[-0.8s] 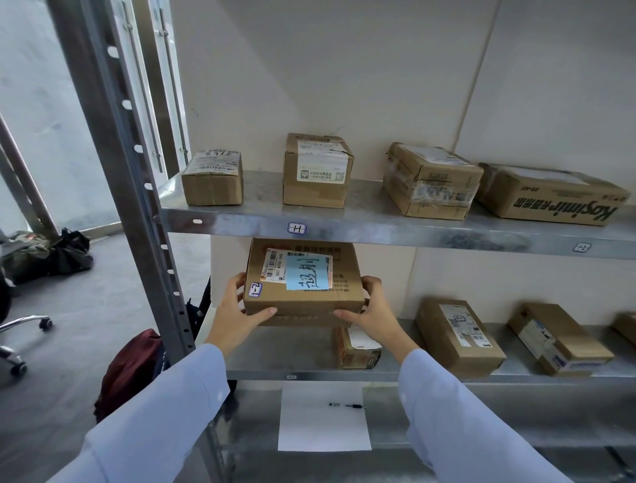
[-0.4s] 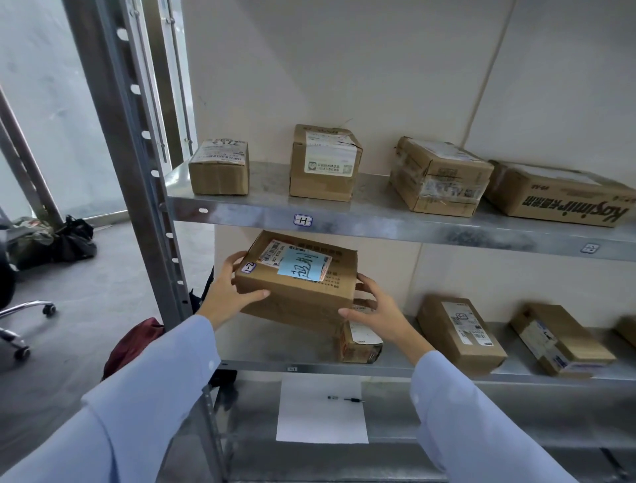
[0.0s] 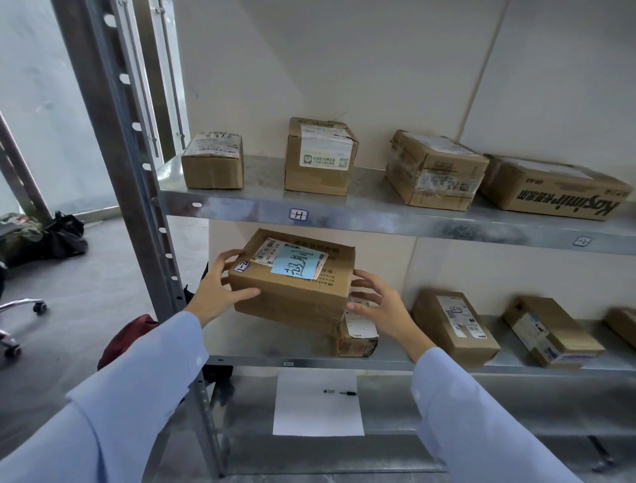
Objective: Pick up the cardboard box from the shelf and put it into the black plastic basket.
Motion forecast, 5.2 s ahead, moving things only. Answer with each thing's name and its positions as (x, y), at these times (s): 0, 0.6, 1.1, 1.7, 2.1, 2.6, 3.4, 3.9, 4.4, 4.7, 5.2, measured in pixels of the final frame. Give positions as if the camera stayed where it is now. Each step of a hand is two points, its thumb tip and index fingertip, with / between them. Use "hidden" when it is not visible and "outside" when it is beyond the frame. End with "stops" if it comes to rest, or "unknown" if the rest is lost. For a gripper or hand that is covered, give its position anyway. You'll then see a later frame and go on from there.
cardboard box with blue sticky note: (292, 279) (301, 290) (303, 292) (291, 280) (291, 278) (350, 281) outside hidden hidden hidden hidden
left hand: (259, 290)/(244, 252) (265, 303)/(246, 261) (272, 308)/(249, 260) (279, 341)/(254, 276) (275, 331)/(255, 273) (331, 327)/(316, 270) outside unknown
right hand: (346, 310)/(353, 275) (340, 329)/(353, 284) (329, 337)/(343, 288) (299, 335)/(324, 283) (295, 336)/(325, 283) (346, 331)/(382, 285) outside unknown

